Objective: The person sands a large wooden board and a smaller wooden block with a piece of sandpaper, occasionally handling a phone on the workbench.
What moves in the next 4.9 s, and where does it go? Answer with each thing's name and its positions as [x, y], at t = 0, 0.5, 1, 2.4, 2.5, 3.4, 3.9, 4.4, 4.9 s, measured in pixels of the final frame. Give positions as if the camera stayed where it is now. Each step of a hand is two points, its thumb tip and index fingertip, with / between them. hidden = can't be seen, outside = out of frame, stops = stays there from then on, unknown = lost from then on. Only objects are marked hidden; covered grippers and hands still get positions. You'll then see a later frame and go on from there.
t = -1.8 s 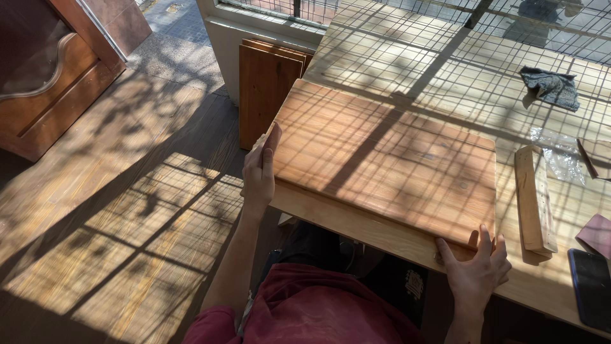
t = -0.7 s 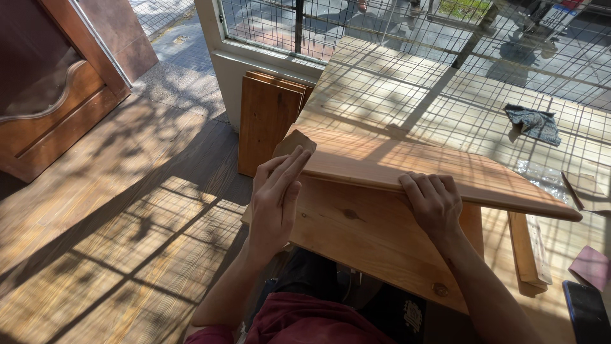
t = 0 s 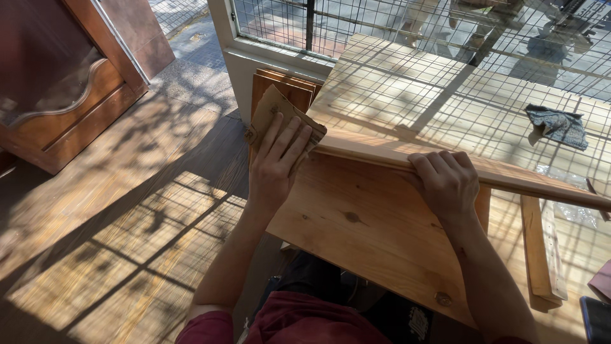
large reddish wooden board: [420, 161] [420, 163] [425, 164] [370, 138] [368, 136] [362, 139] [357, 135] [350, 131] [350, 134]
brown sandpaper sheet: [284, 124] [287, 126] [320, 134] [408, 174] [406, 168] [429, 174] [463, 194] [487, 204] [477, 182]
left hand: [310, 153]/[313, 129] [308, 154]/[313, 129] [340, 158]/[347, 131] [416, 195]/[444, 184] [411, 188]/[439, 178] [438, 198]/[473, 187] [463, 219]/[506, 221] [487, 236]/[531, 226] [481, 201]/[526, 190]
right hand: [401, 169]/[414, 157] [396, 171]/[411, 160] [394, 169]/[407, 159] [473, 198]/[491, 194] [474, 199]/[492, 194] [458, 207]/[481, 201] [498, 216]/[495, 201] [503, 202]/[495, 200] [490, 213]/[496, 209]

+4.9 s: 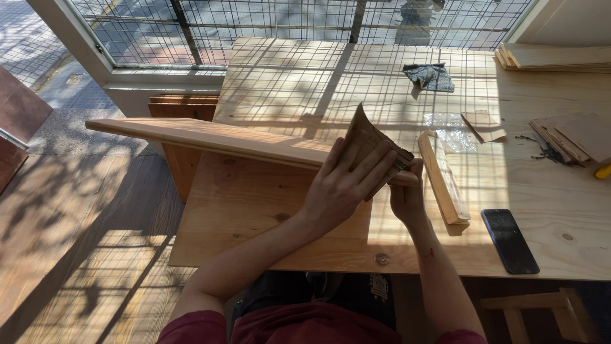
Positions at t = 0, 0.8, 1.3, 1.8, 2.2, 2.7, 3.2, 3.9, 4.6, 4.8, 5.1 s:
large reddish wooden board: [248, 143] [266, 141] [277, 151] [290, 128] [294, 98] [298, 79] [295, 74] stops
brown sandpaper sheet: [370, 151] [280, 209] [279, 211] [279, 211] [279, 211] [279, 211] [279, 211] [277, 205] [273, 203] [261, 193] [261, 193]
black smartphone: [510, 242] [510, 242] [510, 242] [510, 242] [510, 242] [510, 242] [510, 242] [511, 237] [531, 217] [522, 216] [523, 217]
left hand: [369, 170]/[396, 149] [283, 229]/[290, 213] [192, 145]/[204, 145] [251, 142]/[251, 136] [262, 138]/[275, 116] [271, 115]/[281, 100] [309, 127]/[314, 120] [279, 228]/[280, 216] [273, 235]/[272, 212] [317, 239]/[323, 216] [345, 191]/[351, 200]
right hand: [392, 173]/[396, 167] [396, 165]/[399, 160] [407, 162]/[410, 157] [349, 156]/[348, 143] [335, 140]/[331, 115] [332, 113]/[331, 98] [351, 196]/[338, 184] [491, 251]/[536, 237] [490, 228]/[548, 219] stops

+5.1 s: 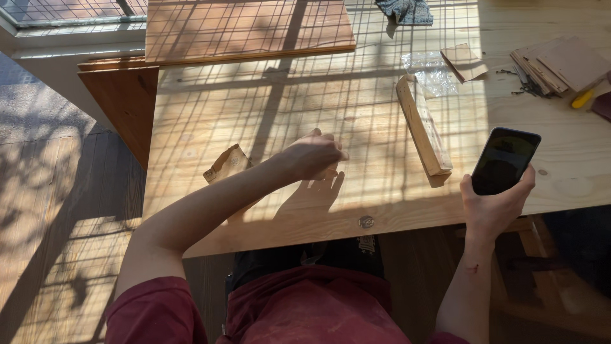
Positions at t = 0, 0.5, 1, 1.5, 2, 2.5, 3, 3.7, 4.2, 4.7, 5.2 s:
brown sandpaper sheet: [227, 165] [227, 165] [227, 165] [227, 165] [227, 165] [229, 139] [291, 148] [345, 137] [344, 114] [324, 123] [315, 129]
black smartphone: [504, 162] [498, 176] [493, 175] [495, 181] stops
long pale wooden block: [422, 126] [422, 126] [422, 126] [420, 126] [390, 122] [316, 158] [321, 156] [298, 152] [293, 142] [290, 149] [287, 147]
left hand: [323, 154]/[331, 162] [329, 162]/[336, 150] [285, 187]/[295, 179] [296, 197]/[299, 195] [273, 214]/[274, 158] [239, 164]/[232, 130] [278, 162]/[277, 127] [270, 164]/[267, 143] [278, 155]/[265, 146] [267, 164]/[272, 144] [265, 166]/[272, 144]
right hand: [468, 178]/[527, 164] [474, 190]/[517, 180] [475, 182]/[518, 170] [421, 152]/[443, 135] [404, 156]/[418, 138] [350, 172]/[344, 154] [297, 185]/[282, 174] [343, 164]/[327, 133] [344, 160]/[325, 115] [321, 159]/[308, 122] [307, 162]/[304, 132]

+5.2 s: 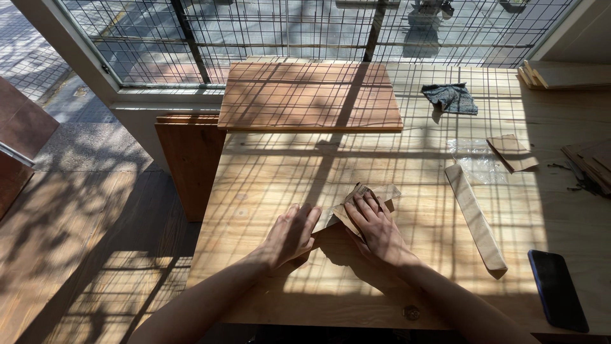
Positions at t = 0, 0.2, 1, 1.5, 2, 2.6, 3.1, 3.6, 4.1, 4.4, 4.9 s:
brown sandpaper sheet: [359, 207] [380, 195] [363, 201] [352, 209] [376, 193] [358, 205] [372, 194] [353, 208] [380, 195] [377, 198] [380, 193]
left hand: [305, 236]/[315, 215] [306, 236]/[316, 216] [307, 235]/[315, 215] [307, 235]/[313, 215] [310, 236]/[316, 213] [307, 234]/[315, 214] [310, 236]/[329, 205] stops
right hand: [347, 236]/[347, 207] [363, 226]/[361, 195] [349, 224]/[351, 198] [347, 226]/[346, 202] [373, 220]/[370, 184] [353, 224]/[350, 199] [368, 218]/[366, 189] [355, 231]/[349, 203] [381, 215]/[375, 185] [370, 211]/[370, 189] [376, 206]/[375, 185]

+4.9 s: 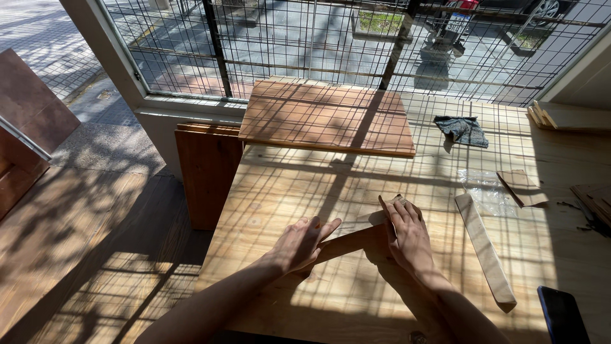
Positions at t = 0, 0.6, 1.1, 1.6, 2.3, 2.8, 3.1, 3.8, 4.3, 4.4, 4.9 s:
brown sandpaper sheet: [397, 210] [383, 215] [388, 212] [381, 215] [378, 216] [395, 211] [385, 211] [377, 215] [395, 212] [384, 216] [384, 216]
left hand: [324, 245]/[338, 220] [321, 245]/[337, 221] [321, 245]/[338, 221] [322, 246]/[337, 221] [331, 241]/[335, 223] [328, 241]/[332, 223] [330, 241]/[334, 214] [329, 240]/[331, 228] [332, 247]/[331, 226] stops
right hand: [386, 227]/[386, 207] [370, 232]/[371, 212] [378, 224]/[380, 209] [365, 241]/[369, 214] [362, 243]/[367, 214] [389, 244]/[385, 205] [382, 244]/[375, 210] [370, 244]/[367, 214] [386, 231]/[383, 209] [372, 238]/[376, 215] [370, 236]/[374, 214]

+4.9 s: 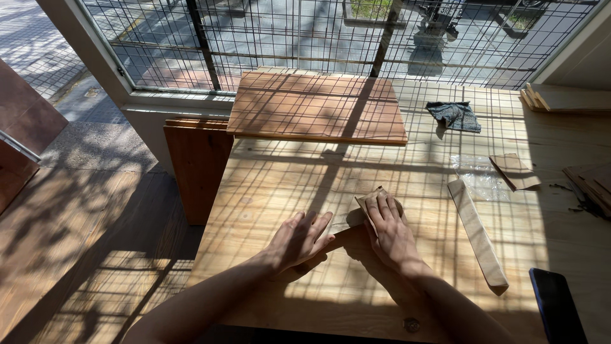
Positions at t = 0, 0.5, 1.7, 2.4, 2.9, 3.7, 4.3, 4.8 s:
brown sandpaper sheet: [378, 204] [377, 201] [379, 201] [386, 197] [374, 204] [382, 198] [365, 212] [396, 196]
left hand: [331, 237]/[330, 211] [331, 233]/[331, 211] [332, 235]/[330, 211] [333, 237]/[331, 214] [333, 236]/[331, 212] [333, 241]/[321, 219] [319, 244]/[319, 221] [319, 244]/[319, 222]
right hand: [365, 224]/[369, 202] [362, 223]/[365, 200] [367, 221]/[368, 199] [372, 215]/[376, 193] [358, 226]/[360, 202] [365, 218]/[370, 196] [351, 236]/[358, 212] [382, 209]/[389, 191]

